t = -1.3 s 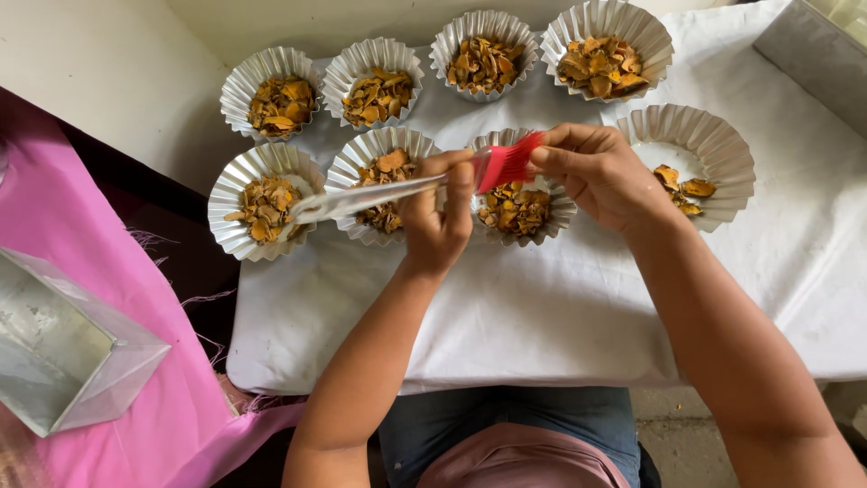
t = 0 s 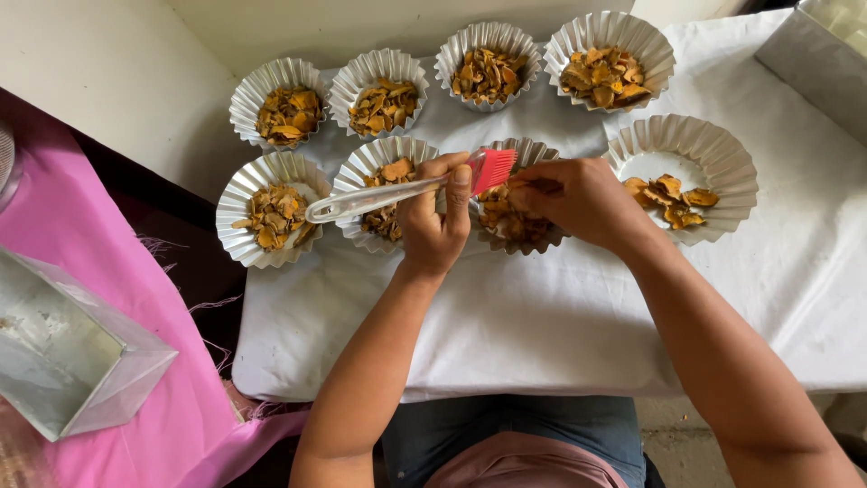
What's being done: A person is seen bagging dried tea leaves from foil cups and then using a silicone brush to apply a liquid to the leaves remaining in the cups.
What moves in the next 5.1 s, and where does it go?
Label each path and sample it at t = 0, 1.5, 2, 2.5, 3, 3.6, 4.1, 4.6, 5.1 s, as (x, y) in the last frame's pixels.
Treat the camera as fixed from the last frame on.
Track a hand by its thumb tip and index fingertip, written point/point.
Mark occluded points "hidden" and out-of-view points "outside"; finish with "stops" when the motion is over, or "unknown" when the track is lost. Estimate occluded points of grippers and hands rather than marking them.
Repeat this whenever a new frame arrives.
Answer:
red silicone brush with clear handle: (410, 190) (425, 191) (424, 201) (418, 204) (430, 194) (422, 194) (426, 195) (431, 191) (409, 181)
left hand: (462, 168)/(466, 154) (473, 171)/(475, 153) (469, 179)/(475, 160) (463, 183)/(467, 163) (473, 177)/(475, 157) (469, 172)/(473, 152) (472, 171)/(476, 154) (476, 180)/(487, 172) (464, 170)/(472, 166)
right hand: (520, 196)/(517, 181) (517, 199)/(530, 187) (536, 158)/(540, 152) (545, 161)/(533, 148) (650, 152)/(629, 137) (489, 235)/(496, 207) (521, 196)/(517, 186) (536, 178)/(535, 172) (576, 164)/(575, 150)

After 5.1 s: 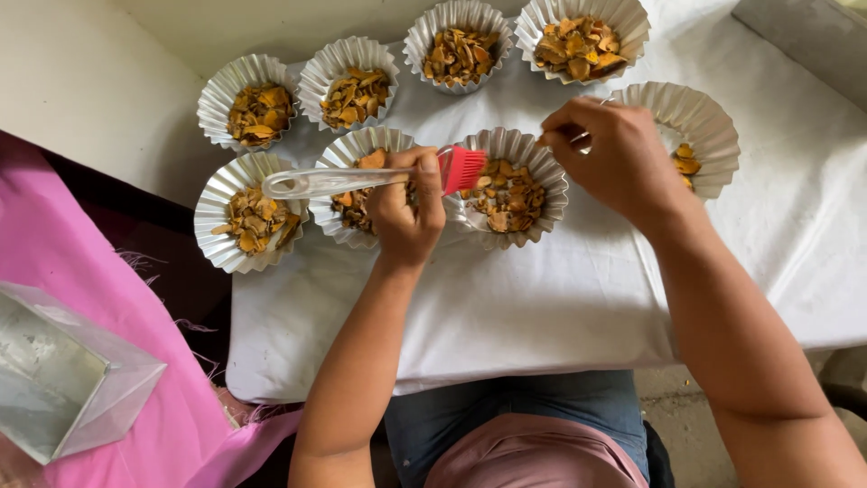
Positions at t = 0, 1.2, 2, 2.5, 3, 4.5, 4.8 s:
red silicone brush with clear handle: (375, 178) (379, 182) (373, 203) (451, 216) (446, 207) (393, 169) (386, 165)
pinch of dried orange slices: hidden hidden hidden hidden hidden (523, 131) (657, 106)
left hand: (431, 162)/(439, 156) (434, 159)/(442, 153) (434, 176)/(439, 161) (484, 183)/(484, 168) (482, 179)/(481, 159) (443, 152)/(450, 142) (435, 156)/(443, 144)
right hand: (548, 145)/(546, 130) (501, 196)/(507, 186) (533, 162)/(532, 154) (599, 134)/(636, 122) (514, 208)/(512, 187) (533, 122)/(529, 106) (658, 112)/(657, 91)

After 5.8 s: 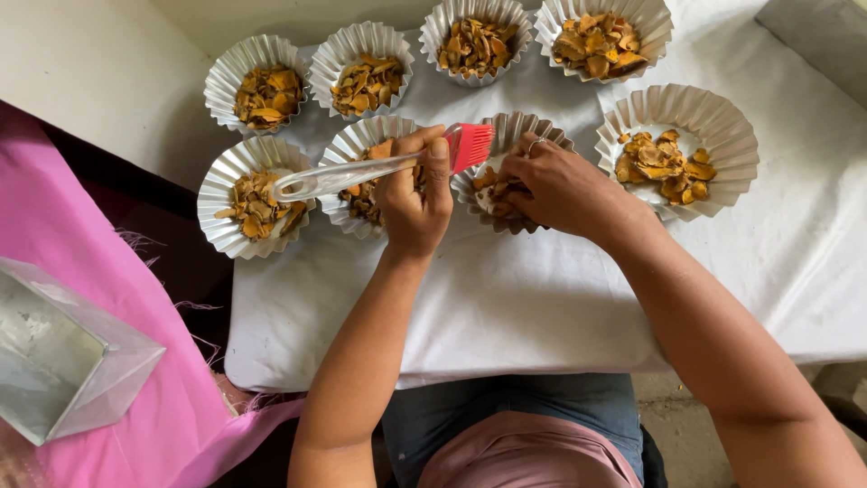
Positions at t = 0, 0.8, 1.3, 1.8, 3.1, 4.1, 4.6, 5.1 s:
red silicone brush with clear handle: (383, 165) (408, 183) (410, 181) (492, 176) (424, 179) (404, 175) (390, 175) (397, 175)
pinch of dried orange slices: hidden (536, 139) (584, 113) hidden hidden hidden hidden hidden
left hand: (437, 141)/(441, 128) (457, 166)/(465, 153) (466, 166)/(470, 152) (522, 184)/(523, 180) (471, 164)/(479, 150) (457, 157)/(458, 139) (443, 146)/(443, 130) (448, 148)/(451, 133)
right hand: (509, 199)/(505, 181) (545, 138)/(540, 124) (591, 120)/(591, 97) (662, 118)/(667, 127) (526, 146)/(518, 141) (623, 127)/(628, 129) (507, 197)/(495, 181) (518, 185)/(519, 177)

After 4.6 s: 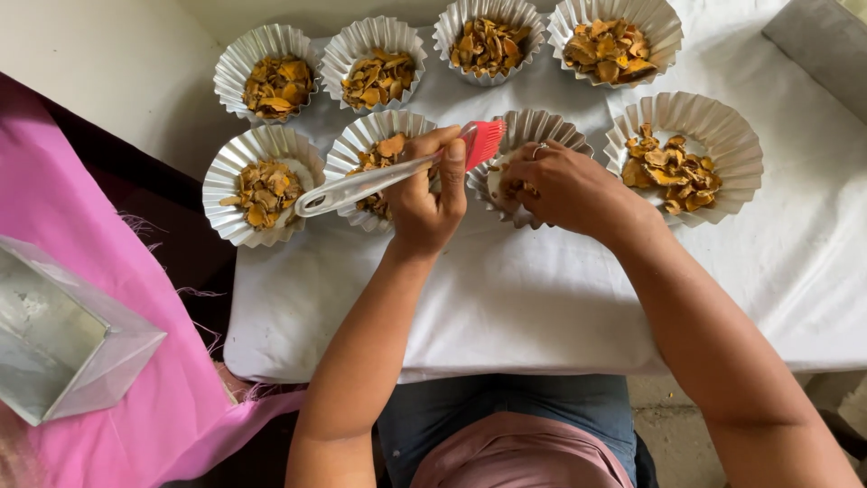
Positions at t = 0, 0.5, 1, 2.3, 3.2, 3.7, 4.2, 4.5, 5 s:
red silicone brush with clear handle: (402, 171) (409, 171) (408, 172) (432, 189) (483, 168) (406, 162) (412, 163) (416, 169) (427, 172)
left hand: (457, 144)/(458, 128) (462, 145)/(465, 131) (465, 146)/(468, 132) (485, 171)/(485, 153) (534, 174)/(527, 162) (470, 146)/(468, 132) (472, 142)/(467, 129) (475, 148)/(474, 134) (484, 155)/(486, 145)
right hand: (514, 198)/(502, 182) (524, 187)/(525, 180) (528, 188)/(534, 175) (631, 130)/(626, 113) (572, 159)/(562, 151) (520, 188)/(521, 158) (522, 182)/(527, 183) (533, 170)/(530, 158) (551, 144)/(549, 136)

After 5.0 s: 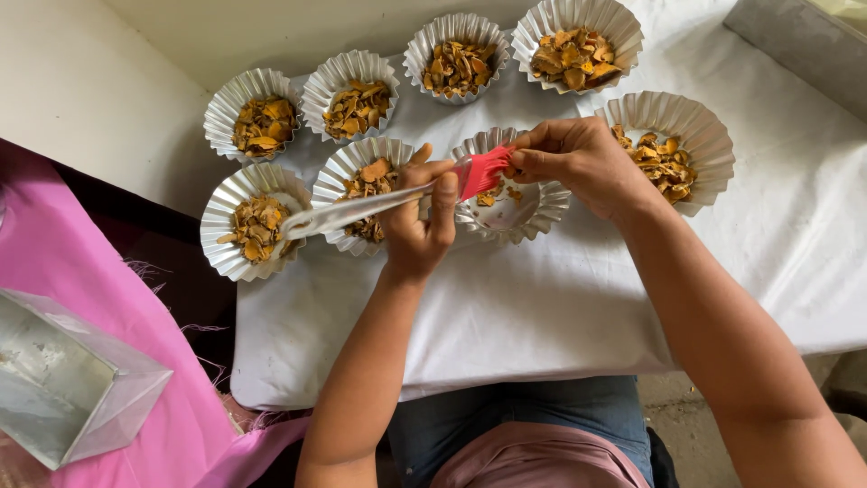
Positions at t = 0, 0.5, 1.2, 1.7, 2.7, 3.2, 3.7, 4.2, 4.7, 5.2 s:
red silicone brush with clear handle: (397, 198) (405, 187) (379, 183) (381, 183) (387, 181) (402, 192) (402, 186) (416, 178) (371, 187) (375, 188)
left hand: (448, 177)/(451, 167) (453, 176)/(453, 165) (429, 158)/(427, 145) (431, 159)/(427, 149) (438, 161)/(434, 150) (446, 177)/(451, 168) (456, 180)/(462, 172) (466, 173)/(469, 168) (421, 159)/(419, 148) (426, 160)/(423, 148)
right hand: (517, 157)/(516, 150) (669, 135)/(665, 144) (479, 215)/(475, 203) (498, 208)/(501, 203) (494, 202)/(501, 201) (503, 164)/(499, 162) (604, 123)/(603, 112) (585, 124)/(582, 117) (472, 204)/(474, 183) (483, 198)/(493, 199)

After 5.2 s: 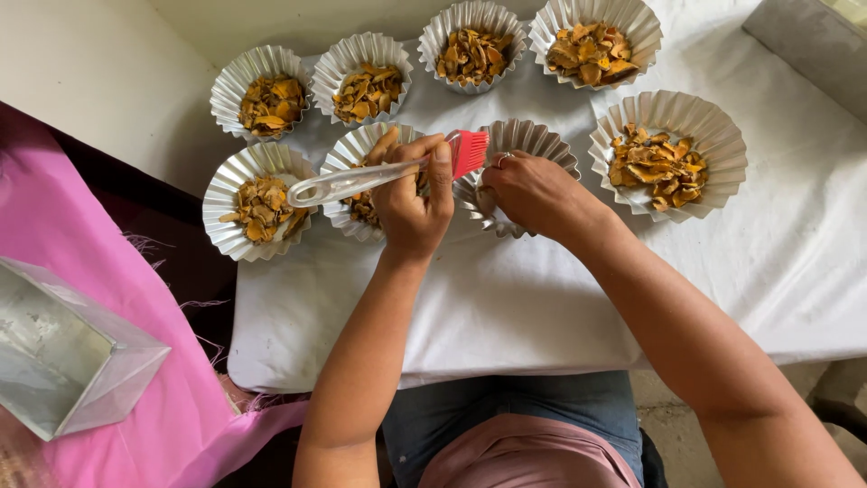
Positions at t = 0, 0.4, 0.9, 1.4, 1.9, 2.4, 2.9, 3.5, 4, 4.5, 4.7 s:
red silicone brush with clear handle: (390, 172) (390, 187) (399, 180) (501, 187) (452, 159) (378, 158) stops
left hand: (444, 146)/(440, 134) (446, 159)/(450, 147) (448, 162)/(452, 157) (533, 196)/(526, 187) (493, 173)/(488, 176) (439, 144)/(441, 144) stops
right hand: (492, 190)/(501, 192) (510, 157)/(507, 149) (632, 136)/(637, 140) (645, 106)/(645, 117) (555, 140)/(547, 130) (490, 201)/(495, 178) (490, 191)/(487, 177) (496, 197)/(496, 190) (494, 202)/(497, 195) stops

